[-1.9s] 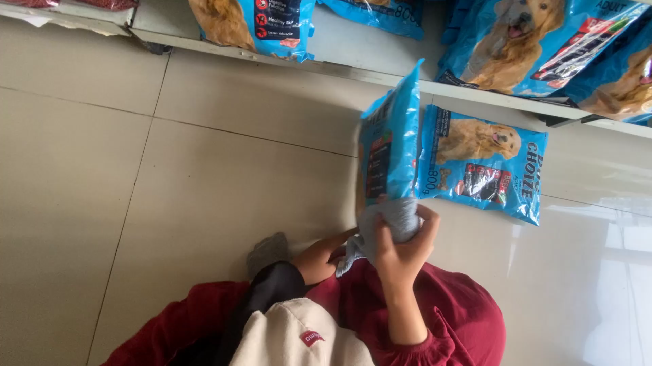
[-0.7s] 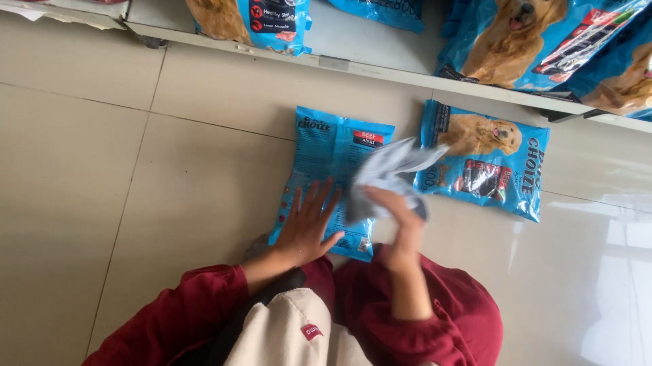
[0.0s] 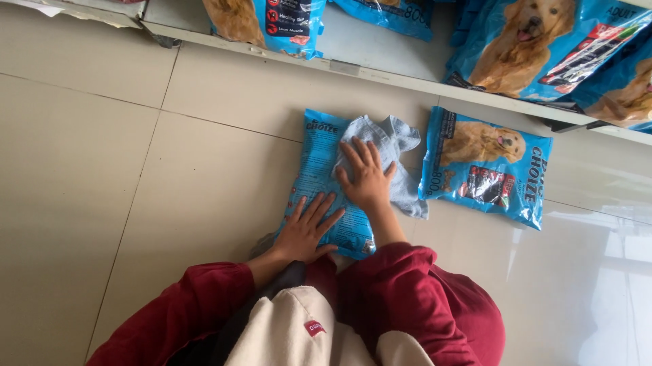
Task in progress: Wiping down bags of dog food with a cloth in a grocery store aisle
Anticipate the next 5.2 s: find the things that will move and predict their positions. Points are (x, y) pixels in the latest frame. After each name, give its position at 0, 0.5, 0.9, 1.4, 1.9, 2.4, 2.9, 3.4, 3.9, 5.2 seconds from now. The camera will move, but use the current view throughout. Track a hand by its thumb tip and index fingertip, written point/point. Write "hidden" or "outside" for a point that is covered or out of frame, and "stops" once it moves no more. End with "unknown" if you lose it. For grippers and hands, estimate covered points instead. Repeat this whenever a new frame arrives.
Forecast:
light blue-grey cloth: (381, 163) (392, 157) (362, 129) (348, 158) (393, 150) (389, 157) (380, 134) (367, 133) (340, 184) (355, 186)
blue dog food bag: (334, 185) (335, 181) (340, 180) (346, 189) (346, 184) (348, 174) (349, 173) (357, 179) (359, 175) (365, 166)
left hand: (341, 246)/(344, 209) (338, 247)/(343, 210) (338, 247)/(343, 210) (336, 248)/(341, 215) (333, 242)/(339, 209) (328, 228)/(346, 198) (332, 247)/(337, 213) (320, 239)/(293, 201) (323, 244)/(287, 203) (322, 228)/(324, 185)
right hand: (337, 170)/(341, 143) (352, 139)/(363, 133) (317, 141)/(312, 127) (326, 200)/(307, 174) (350, 165)/(371, 134) (355, 174)/(360, 149) (332, 148)/(344, 114) (325, 153)/(319, 128) (305, 225)/(297, 196) (344, 229)/(392, 184)

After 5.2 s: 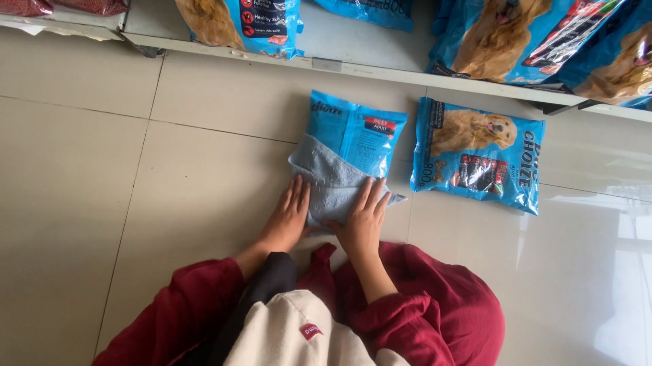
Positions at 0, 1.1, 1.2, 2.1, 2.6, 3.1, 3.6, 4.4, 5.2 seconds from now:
light blue-grey cloth: (336, 183) (332, 192) (331, 194) (336, 172) (346, 182) (330, 176) (335, 163) (346, 146) (353, 162)
left hand: (309, 226)/(307, 184) (325, 239)/(312, 201) (328, 231)/(310, 192) (291, 142)/(289, 131) (309, 139)/(310, 99) (317, 207)/(309, 168) (313, 218)/(312, 179) (312, 215)/(317, 179) (317, 237)/(335, 217)
right hand: (328, 227)/(372, 179) (341, 203)/(355, 191) (342, 206)/(356, 190) (385, 191)/(389, 186) (447, 158)/(466, 136) (327, 190)/(330, 163) (324, 189)/(325, 160) (319, 163)/(332, 123) (382, 167)/(373, 152)

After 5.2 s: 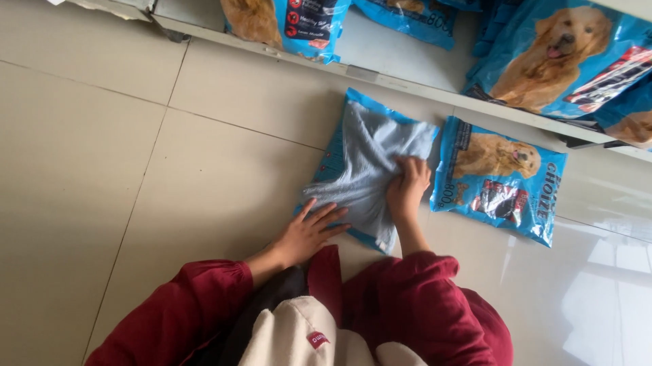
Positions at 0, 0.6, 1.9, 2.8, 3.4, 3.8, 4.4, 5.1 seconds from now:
light blue-grey cloth: (372, 171) (342, 152) (373, 218) (349, 212) (374, 261) (421, 217) (338, 199) (418, 189)
blue dog food bag: (367, 171) (366, 168) (376, 175) (376, 167) (452, 249) (361, 212) (357, 197) (359, 214)
left hand: (327, 242)/(348, 225) (328, 245)/(339, 225) (367, 261)/(368, 204) (352, 250)/(343, 203) (351, 257)/(337, 189) (323, 230)/(314, 232) (304, 233)/(303, 220) (299, 226)/(303, 236)
right hand: (400, 179)/(394, 163) (333, 163)/(323, 145) (376, 239)/(399, 205) (361, 231)/(361, 222) (411, 265)/(416, 260) (455, 241)/(458, 256) (327, 243)/(321, 212) (383, 207)/(399, 205)

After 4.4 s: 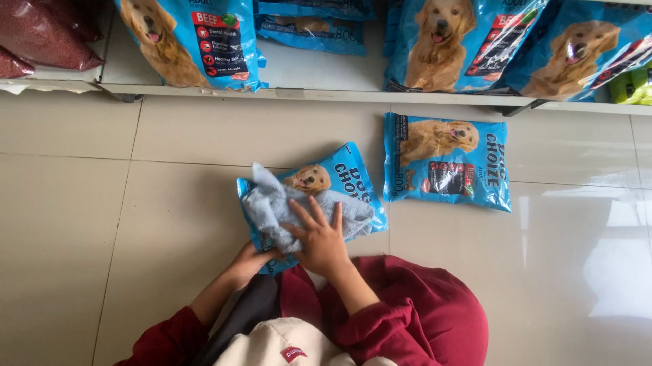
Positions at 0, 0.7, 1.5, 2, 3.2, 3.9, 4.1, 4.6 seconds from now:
light blue-grey cloth: (297, 211) (372, 187) (510, 225) (461, 203) (357, 80) (363, 111) (358, 158) (348, 223)
blue dog food bag: (314, 205) (306, 220) (443, 228) stops
blue dog food bag: hidden hidden hidden hidden hidden (347, 52) (341, 73) (325, 122)
left hand: (281, 250)/(280, 239) (267, 243)/(274, 252) (393, 265)/(391, 232) (392, 276)/(392, 242) (327, 21)/(332, 45) (319, 76)/(326, 101) (316, 128)/(321, 151) (290, 187)/(299, 199)
right hand: (296, 254)/(284, 226) (341, 210)/(360, 206) (490, 238)/(500, 230) (414, 210)/(425, 187) (389, 28)/(386, 16) (400, 69)/(398, 67) (392, 123)/(384, 129) (370, 190)/(361, 201)

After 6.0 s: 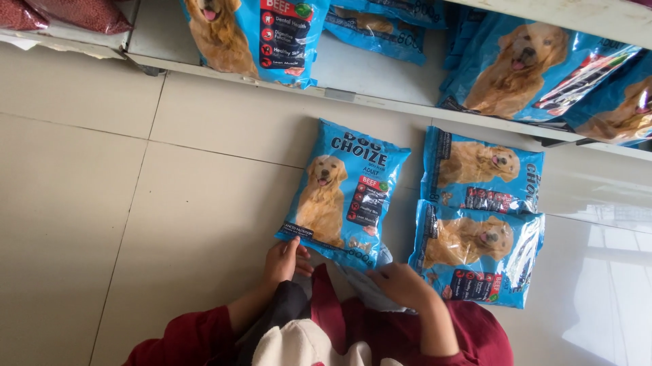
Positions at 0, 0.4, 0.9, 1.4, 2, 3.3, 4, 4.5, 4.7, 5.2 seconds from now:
light blue-grey cloth: (371, 280) (410, 282) (381, 177) (351, 179) (360, 190) (376, 157) (375, 156) (371, 161) (369, 160) (364, 158)
left hand: (296, 239)/(303, 253) (326, 239)/(334, 263) (332, 247)/(336, 257) (332, 253)/(336, 266) (327, 257)/(333, 269) (330, 257)/(330, 274) (335, 232)/(338, 188) (337, 234)/(323, 176) (337, 234)/(316, 174) (336, 230)/(307, 179)
right hand: (370, 272)/(382, 287) (409, 280)/(405, 273) (398, 234)/(389, 218) (344, 204)/(384, 188) (387, 182)/(392, 186) (336, 166)/(372, 132) (352, 174)/(348, 145) (329, 191)/(327, 156) (323, 179)/(335, 141) (315, 179)/(312, 154)

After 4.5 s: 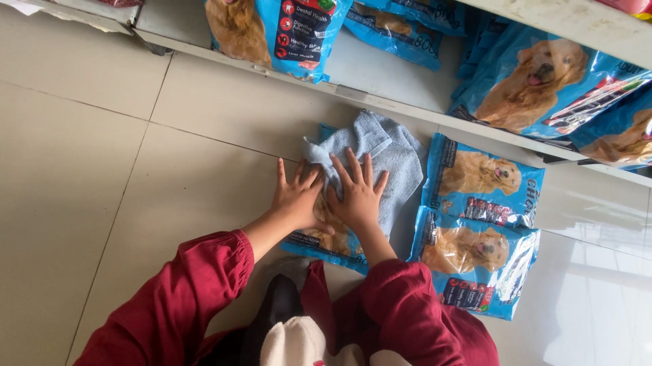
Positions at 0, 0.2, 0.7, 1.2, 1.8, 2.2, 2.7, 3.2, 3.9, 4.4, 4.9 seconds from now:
light blue-grey cloth: (375, 165) (373, 163) (368, 160) (371, 189) (376, 158) (371, 176) (356, 177) (361, 150) (358, 159) (390, 162) (364, 199)
left hand: (334, 235)/(324, 175) (334, 235)/(317, 172) (333, 232)/(308, 176) (329, 229)/(306, 175) (336, 231)/(315, 163) (317, 229)/(298, 192) (306, 239)/(296, 205) (306, 234)/(292, 200) (301, 243)/(303, 208) (302, 239)/(312, 203) (297, 240)/(303, 206)
right hand: (329, 191)/(331, 155) (325, 178)/(340, 141) (316, 177)/(315, 152) (330, 205)/(349, 173) (340, 174)/(336, 148) (338, 195)/(338, 167) (311, 225)/(306, 194) (311, 155)/(338, 125) (321, 175)/(321, 158) (370, 165)/(383, 153) (319, 227)/(335, 209)

